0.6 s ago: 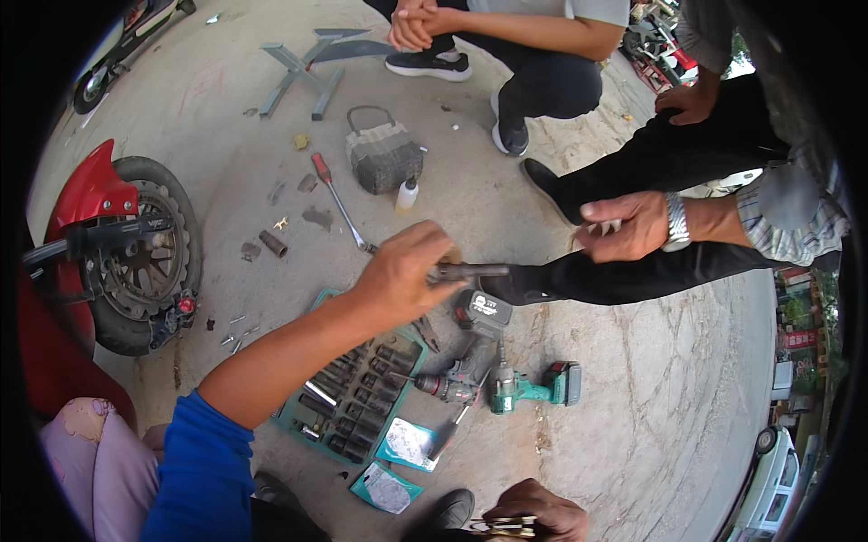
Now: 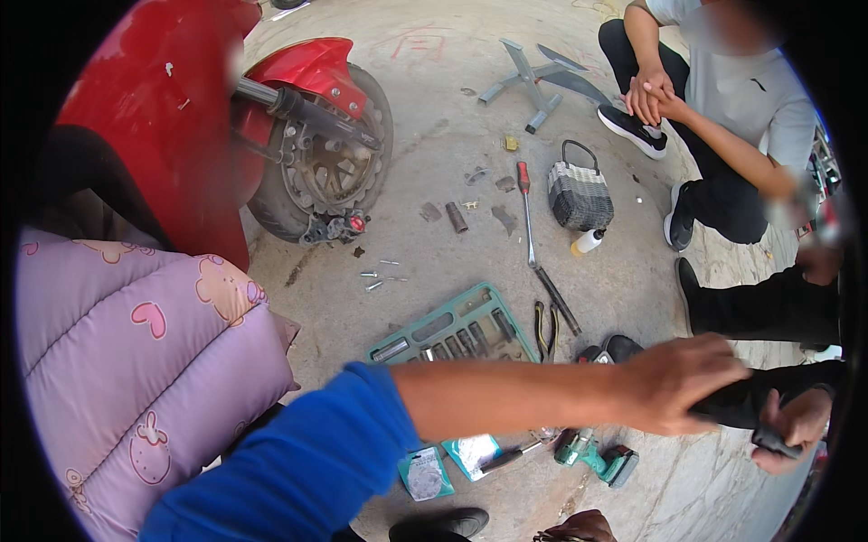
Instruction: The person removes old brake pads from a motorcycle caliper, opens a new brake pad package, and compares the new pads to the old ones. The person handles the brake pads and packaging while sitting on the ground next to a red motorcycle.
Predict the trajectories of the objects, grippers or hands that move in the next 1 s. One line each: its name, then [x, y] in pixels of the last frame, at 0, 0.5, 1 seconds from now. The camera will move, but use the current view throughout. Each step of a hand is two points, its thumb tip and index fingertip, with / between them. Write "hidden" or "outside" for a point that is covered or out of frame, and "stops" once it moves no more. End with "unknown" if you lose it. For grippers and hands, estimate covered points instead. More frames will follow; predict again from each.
gold-backed new brake pads: [553, 537] [551, 524] [559, 392]
left hand: [691, 426]/[726, 377] [377, 271]/[385, 253] [494, 362]/[494, 356]
right hand: outside/[561, 531] [535, 529]/[545, 513] [555, 392]/[559, 375]

